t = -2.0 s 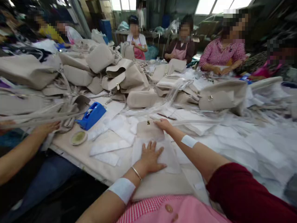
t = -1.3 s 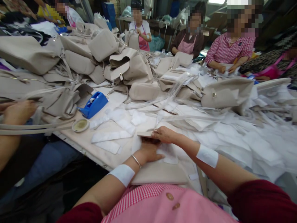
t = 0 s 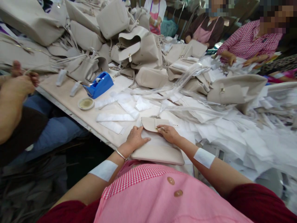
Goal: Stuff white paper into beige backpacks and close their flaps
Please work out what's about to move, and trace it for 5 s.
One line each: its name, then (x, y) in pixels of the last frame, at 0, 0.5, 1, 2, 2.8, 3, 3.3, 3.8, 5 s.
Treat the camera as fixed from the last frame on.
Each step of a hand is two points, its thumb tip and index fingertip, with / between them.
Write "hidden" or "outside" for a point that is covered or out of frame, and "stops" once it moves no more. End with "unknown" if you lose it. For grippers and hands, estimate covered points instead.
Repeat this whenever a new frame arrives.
beige backpack with gold clasp: (158, 145) (157, 144) (159, 147) (162, 149) (162, 148) stops
white paper sheet: (157, 138) (153, 140) (160, 133) (165, 139) (162, 142) (162, 142) (159, 142) (155, 145) (160, 143)
left hand: (149, 139)/(144, 128) (149, 139)/(142, 124) (151, 130)/(141, 120) (161, 148)/(159, 141) (157, 148)/(155, 143) (157, 149)/(154, 143) (156, 149)/(152, 144) (154, 148)/(150, 142) (150, 142)/(148, 129)
right hand: (159, 130)/(157, 132) (156, 139)/(154, 133) (174, 129)/(176, 119) (161, 124)/(158, 123) (159, 130)/(163, 134) (159, 131)/(164, 135) (159, 132)/(161, 135) (158, 142)/(158, 140) (160, 130)/(164, 135)

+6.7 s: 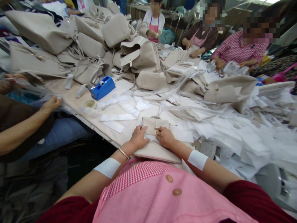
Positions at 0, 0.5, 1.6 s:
white paper sheet: (153, 138) (154, 139) (158, 143)
left hand: (149, 140)/(146, 127) (151, 133)/(147, 127) (152, 129)/(148, 130)
right hand: (156, 135)/(157, 135) (159, 138)/(159, 133) (171, 133)/(167, 131)

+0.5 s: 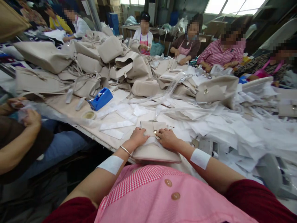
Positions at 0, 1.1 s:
right hand: (157, 140)/(157, 135) (167, 133)/(164, 132)

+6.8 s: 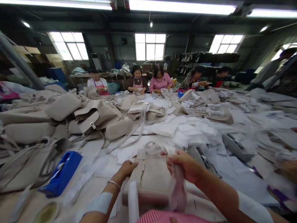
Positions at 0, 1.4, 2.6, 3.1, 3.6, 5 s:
beige backpack with gold clasp: (149, 178) (182, 175) (173, 173) (185, 175) (173, 174) hidden
right hand: (169, 160)/(164, 156) (170, 181)/(161, 174) (182, 167)/(176, 168) (184, 165)/(171, 169) (183, 145)/(175, 144) (173, 141)/(171, 137)

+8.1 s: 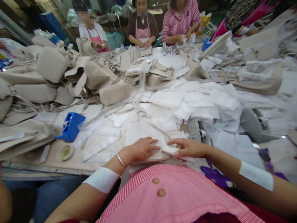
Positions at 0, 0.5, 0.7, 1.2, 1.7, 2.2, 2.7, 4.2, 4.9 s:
beige backpack with gold clasp: (149, 155) (148, 158) (145, 159) (142, 155) (145, 153) (146, 161) (146, 159) (146, 163) (140, 153)
white paper sheet: (143, 136) (140, 141) (139, 143) (143, 140) (144, 139) (137, 133) stops
left hand: (152, 154)/(161, 149) (141, 157)/(147, 153) (117, 166)/(131, 160) (129, 144)/(127, 140) (135, 139)/(135, 133) (166, 143)/(166, 143) (168, 119)/(166, 123) (166, 134)/(169, 130) (148, 126)/(156, 127)
right hand: (174, 156)/(167, 147) (159, 146)/(162, 143) (161, 145)/(161, 138) (158, 145)/(160, 140) (173, 133)/(171, 133) (180, 118)/(186, 119) (184, 140)/(179, 141) (164, 143)/(164, 151) (146, 139)/(148, 147)

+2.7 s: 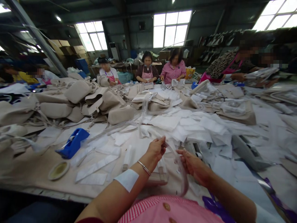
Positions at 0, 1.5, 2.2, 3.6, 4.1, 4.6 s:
beige backpack with gold clasp: (146, 170) (145, 171) (142, 164) (138, 145) (138, 145) hidden
beige backpack with wrapped straps: (43, 140) (43, 140) (43, 140) (150, 103) (159, 96) (172, 87)
left hand: (166, 135)/(165, 139) (164, 144)/(166, 143) (150, 138)/(156, 142) (138, 103)/(135, 102) unknown
right hand: (179, 153)/(176, 155) (162, 150)/(163, 161) (148, 147)/(149, 157) unknown

